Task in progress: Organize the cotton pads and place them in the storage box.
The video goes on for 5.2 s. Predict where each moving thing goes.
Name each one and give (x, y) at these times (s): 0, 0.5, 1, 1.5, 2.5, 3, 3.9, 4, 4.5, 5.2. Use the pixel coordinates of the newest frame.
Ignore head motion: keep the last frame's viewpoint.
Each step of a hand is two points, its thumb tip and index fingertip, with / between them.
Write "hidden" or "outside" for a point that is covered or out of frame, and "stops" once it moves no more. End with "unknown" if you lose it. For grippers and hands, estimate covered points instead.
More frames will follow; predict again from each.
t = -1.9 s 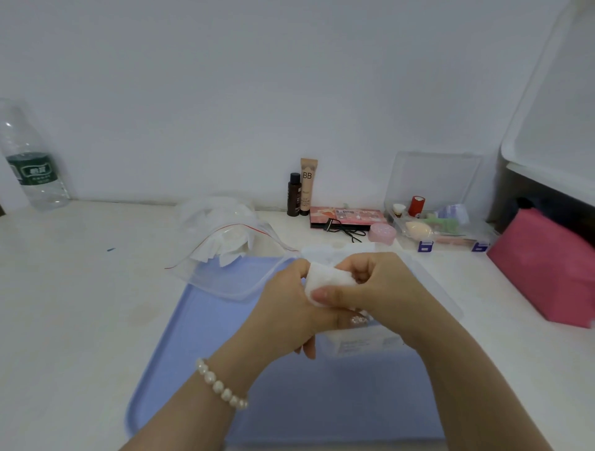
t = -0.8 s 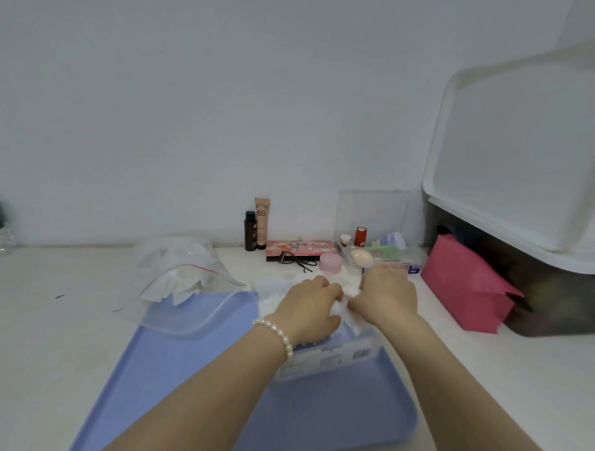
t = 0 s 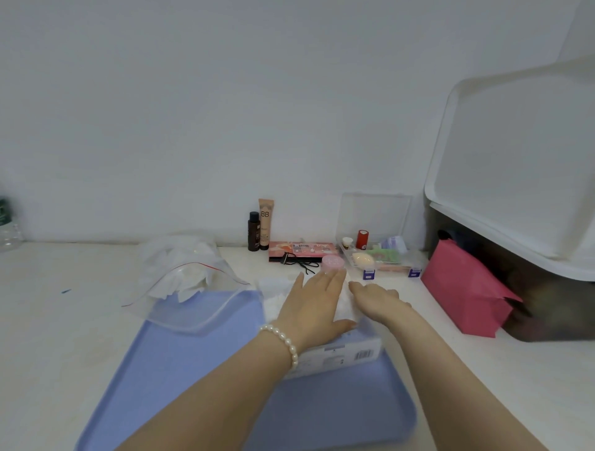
stack of white cotton pads: hidden hidden hidden (190, 293) (241, 281) (250, 270) (249, 291) (249, 292) (246, 298) (255, 295)
left hand: (353, 319)/(343, 264) (228, 295)/(220, 298) (140, 294)/(169, 247) (141, 290)/(168, 247) (156, 263)/(170, 263) (254, 275)/(266, 268) (258, 296)/(257, 293) (258, 295)/(257, 293) (259, 299)/(264, 295) (259, 324)/(268, 300)
right hand: (355, 280)/(363, 291) (325, 254)/(320, 271) (178, 289)/(186, 277) (201, 273)/(200, 275) (243, 305)/(239, 287) (254, 290)/(250, 265) (290, 266)/(288, 249) (291, 264)/(287, 248) (273, 278)/(267, 251) (257, 290)/(254, 267)

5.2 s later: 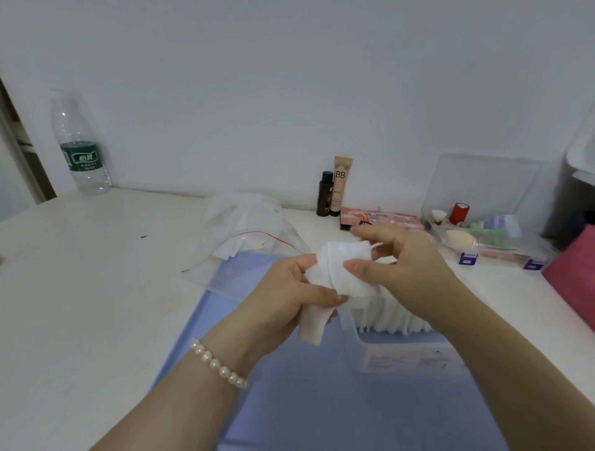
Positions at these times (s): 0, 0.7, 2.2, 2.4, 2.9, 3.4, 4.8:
stack of white cotton pads: (340, 267) (374, 241) (343, 262) (339, 263) (358, 263) (353, 269) (310, 265)
white square cotton pad: (314, 324) (328, 301) (313, 353) (313, 353) (313, 353) (313, 353) (308, 354)
left hand: (346, 305)/(358, 276) (333, 281)/(342, 263) (310, 248)/(322, 253) (312, 247)/(326, 249) (325, 253)/(337, 254) (357, 281)/(340, 261) (309, 270)/(322, 255)
right hand: (342, 262)/(341, 233) (386, 234)/(369, 224) (379, 264)/(387, 254) (420, 251)/(412, 220) (364, 261)/(361, 220) (341, 264)/(347, 236) (313, 344)/(315, 348)

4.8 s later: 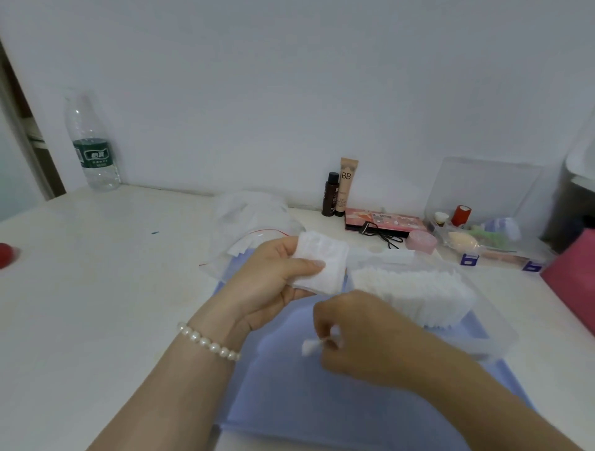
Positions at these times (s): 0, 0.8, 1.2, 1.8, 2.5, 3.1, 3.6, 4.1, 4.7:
stack of white cotton pads: (321, 261) (346, 285) (350, 290) (470, 244) (491, 269) (464, 289) hidden hidden hidden
left hand: (320, 267)/(332, 252) (334, 252)/(357, 266) (352, 257)/(373, 273) (452, 252)/(431, 233) (461, 308)/(464, 288) (450, 325)/(453, 310) (436, 322)/(445, 310) (426, 310)/(440, 270) (456, 295)/(411, 260)
right hand: (324, 336)/(326, 340) (354, 276)/(354, 258) (352, 277)/(359, 262) (461, 238)/(479, 245) (486, 261)/(514, 256) (466, 276)/(471, 267) (457, 276)/(457, 268) (440, 278)/(448, 282) (458, 250)/(463, 266)

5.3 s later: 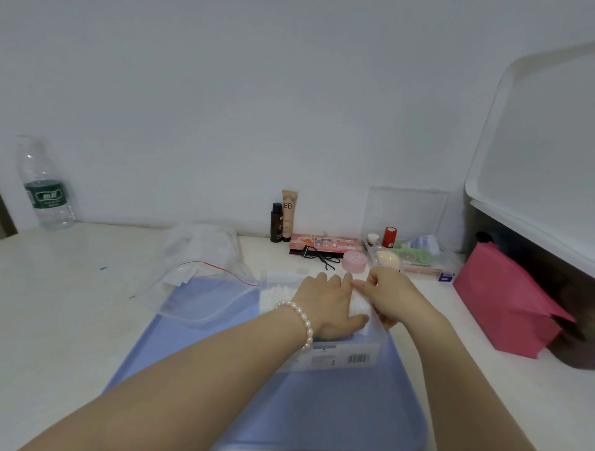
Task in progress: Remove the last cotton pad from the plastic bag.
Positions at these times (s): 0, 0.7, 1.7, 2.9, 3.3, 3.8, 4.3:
loose bunch of white cotton pads: hidden hidden hidden hidden (193, 277) (208, 301) (198, 329)
left hand: (365, 312)/(347, 271) (307, 310)/(300, 270) (155, 256)/(183, 217) (158, 266)/(184, 225) (168, 291)/(185, 241) (178, 290)/(190, 300) (192, 322)/(207, 308)
right hand: (354, 278)/(369, 295) (316, 286)/(316, 279) (172, 266)/(200, 232) (198, 261)/(198, 260) (214, 292)/(219, 293) (214, 309)/(210, 295) (227, 332)/(219, 302)

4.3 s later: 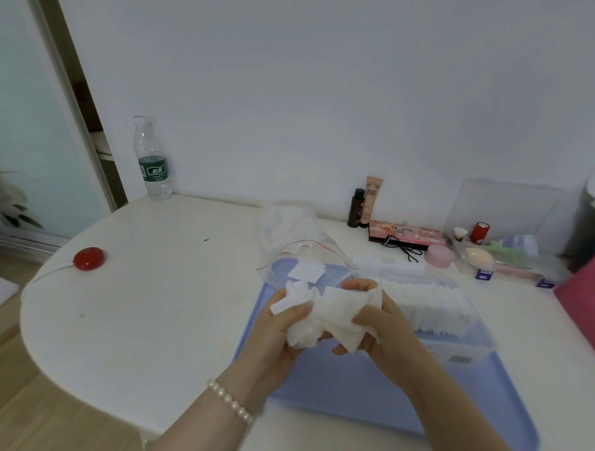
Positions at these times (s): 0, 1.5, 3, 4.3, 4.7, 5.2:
loose bunch of white cotton pads: (325, 314) (325, 327) (313, 340) stops
small stack of white cotton pads: hidden (351, 290) (338, 297) (290, 273) (329, 286) (323, 288)
left hand: (316, 306)/(318, 293) (331, 330)/(318, 295) (319, 278)/(338, 292) (284, 262)/(297, 256) (323, 281)/(337, 277) (304, 271)/(330, 278)
right hand: (351, 321)/(337, 291) (355, 288)/(359, 286) (343, 287)/(338, 265) (351, 274)/(357, 267) (333, 272)/(334, 268) (325, 276)/(335, 278)

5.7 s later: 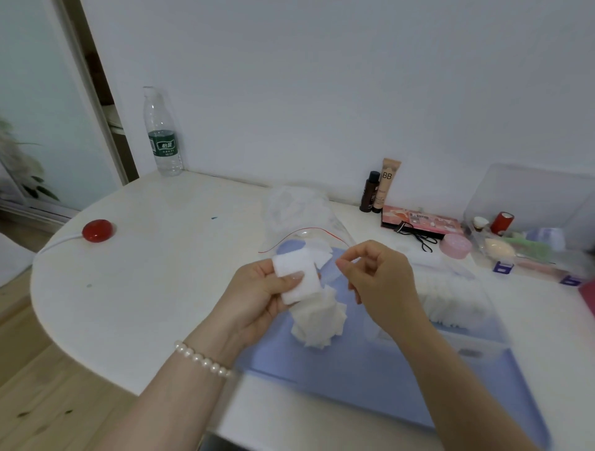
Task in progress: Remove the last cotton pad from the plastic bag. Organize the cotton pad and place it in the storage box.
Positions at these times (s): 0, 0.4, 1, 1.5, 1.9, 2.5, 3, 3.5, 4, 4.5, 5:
loose bunch of white cotton pads: (319, 319) (319, 319) (319, 319) (319, 319) (319, 319) (319, 319) (319, 319) (319, 319) (319, 319) (319, 319) (303, 320)
small stack of white cotton pads: (297, 275) (274, 287) (324, 309) (320, 315) (286, 298) (273, 299) (295, 296) (321, 302) (319, 311) (268, 290) (272, 306)
left hand: (301, 278)/(310, 267) (278, 289)/(289, 280) (314, 327)/(341, 302) (304, 353)/(338, 313) (287, 301)/(302, 292) (275, 302)/(287, 292) (293, 293)/(307, 285) (306, 286)/(329, 288) (323, 299)/(340, 305) (273, 287)/(282, 282) (279, 317)/(286, 300)
right hand: (338, 260)/(343, 266) (331, 324)/(316, 314) (322, 289)/(313, 283) (317, 296)/(316, 286) (343, 269)/(325, 268) (341, 358)/(324, 329) (328, 302)/(320, 293) (323, 298)/(321, 306) (323, 290)/(337, 330) (329, 302)/(333, 296) (317, 298)/(323, 300)

